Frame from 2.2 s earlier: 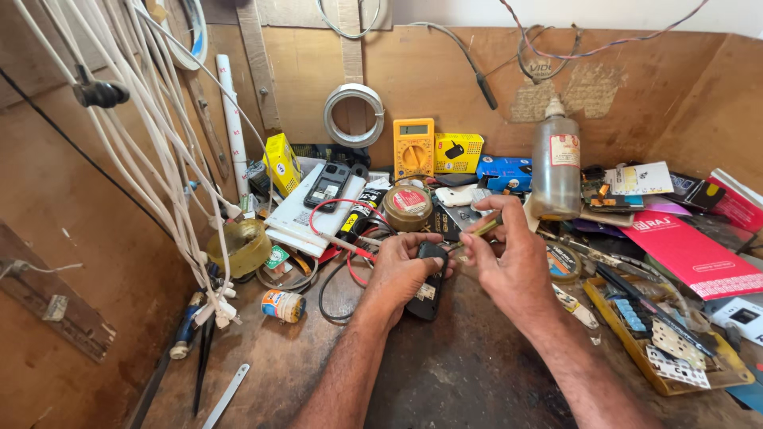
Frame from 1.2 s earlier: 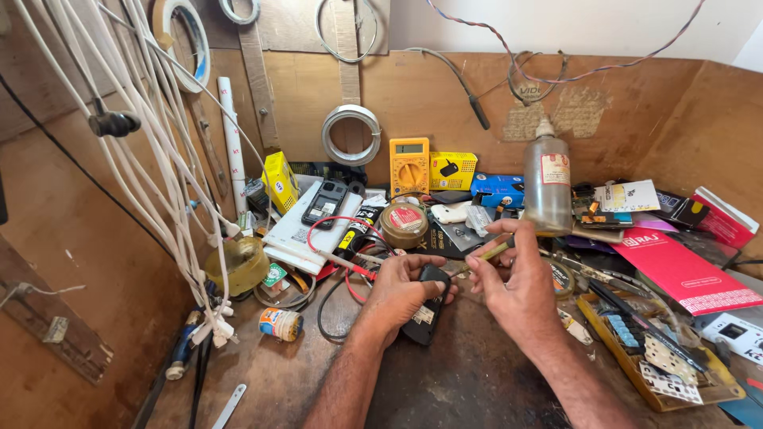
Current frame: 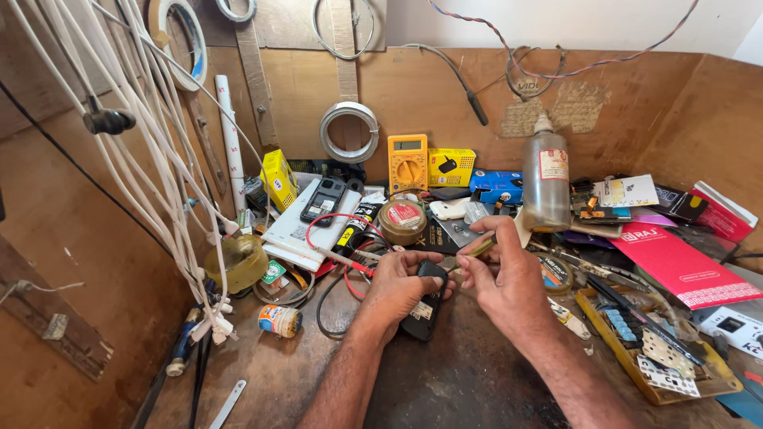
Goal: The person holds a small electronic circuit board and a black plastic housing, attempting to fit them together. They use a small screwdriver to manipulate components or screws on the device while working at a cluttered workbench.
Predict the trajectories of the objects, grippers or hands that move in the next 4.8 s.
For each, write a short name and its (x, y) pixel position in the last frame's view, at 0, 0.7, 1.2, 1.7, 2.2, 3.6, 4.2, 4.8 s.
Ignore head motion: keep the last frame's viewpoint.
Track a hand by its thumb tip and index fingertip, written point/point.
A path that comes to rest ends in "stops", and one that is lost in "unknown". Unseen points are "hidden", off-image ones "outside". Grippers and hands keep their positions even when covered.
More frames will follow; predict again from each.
brass screwdriver with black cap: (477, 253) (496, 249) (493, 253) (493, 255) (478, 256) stops
right hand: (461, 258)/(473, 230) (487, 246)/(507, 220) (483, 253)/(498, 225) (482, 255)/(496, 228) (464, 262)/(481, 237) (460, 258)/(481, 232) (462, 259)/(483, 228) (462, 260)/(476, 228)

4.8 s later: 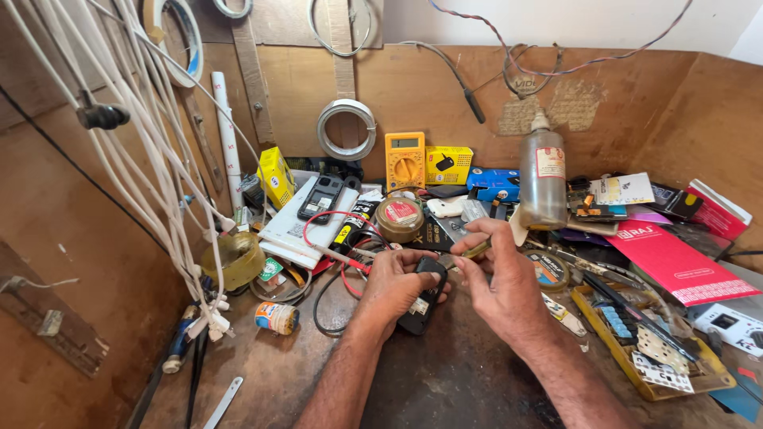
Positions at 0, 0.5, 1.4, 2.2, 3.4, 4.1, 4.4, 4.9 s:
black plastic phone housing: (423, 298) (423, 297) (431, 281) stops
brass screwdriver with black cap: (473, 253) (475, 251) (574, 227) (535, 255) (547, 251) (525, 257) (533, 255) (482, 267)
left hand: (437, 277)/(439, 260) (437, 276)/(438, 259) (439, 255)/(436, 248) stops
right hand: (460, 259)/(473, 227) (462, 259)/(474, 225) (568, 218)/(617, 199) (518, 252)/(520, 253) (532, 249)/(528, 246) (505, 270)/(520, 259) (515, 258)/(532, 251) (476, 277)/(484, 267)

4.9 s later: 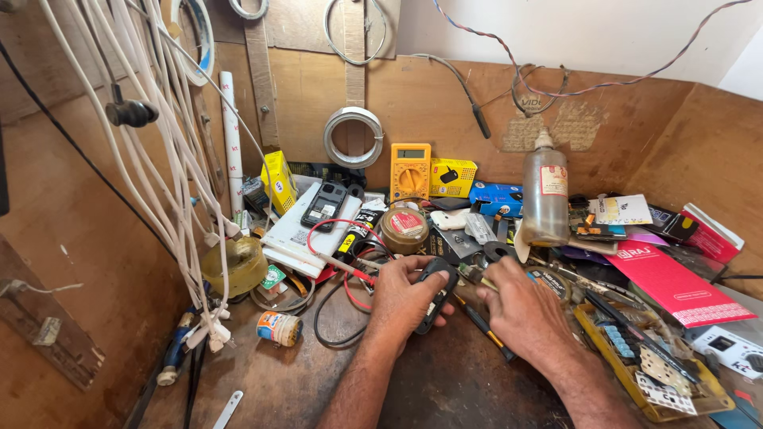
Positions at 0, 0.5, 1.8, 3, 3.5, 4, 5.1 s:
black plastic phone housing: (436, 296) (433, 294) (441, 312) (437, 302) stops
brass screwdriver with black cap: (486, 282) (500, 284) (473, 266) (493, 254) (471, 264) (467, 268) (470, 261)
left hand: (444, 274)/(442, 265) (442, 273)/(437, 264) (460, 300)/(464, 286) (450, 288)/(449, 270) stops
right hand: (481, 292)/(488, 283) (483, 293)/(494, 284) (459, 271)/(466, 272) (493, 257)/(500, 237) (464, 270)/(487, 238) (462, 273)/(483, 244) (458, 264)/(472, 251)

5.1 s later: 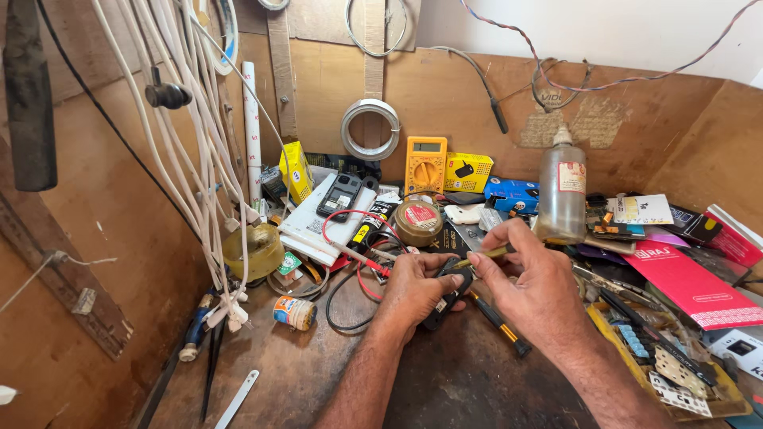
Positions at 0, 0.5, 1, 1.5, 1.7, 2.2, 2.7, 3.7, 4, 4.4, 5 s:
brass screwdriver with black cap: (486, 255) (484, 259) (482, 254) (472, 255) (469, 255) (473, 249) stops
right hand: (474, 258)/(489, 245) (480, 264)/(496, 254) (491, 254)/(498, 247) (472, 252)/(491, 247) (469, 255)/(485, 247) (466, 256)/(483, 242) (467, 254)/(485, 244) (462, 260)/(476, 244) stops

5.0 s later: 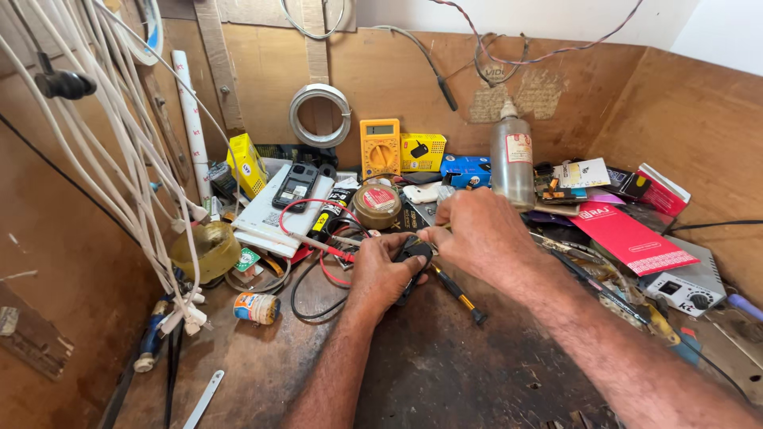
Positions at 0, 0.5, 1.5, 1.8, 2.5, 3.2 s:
brass screwdriver with black cap: (436, 229) (423, 234) (422, 231) (421, 230) (430, 229) (477, 264)
right hand: (426, 239)/(443, 230) (424, 237)/(438, 223) (421, 240)/(436, 224) (421, 239)/(436, 229) (427, 239)/(434, 228) (471, 273)/(485, 270)

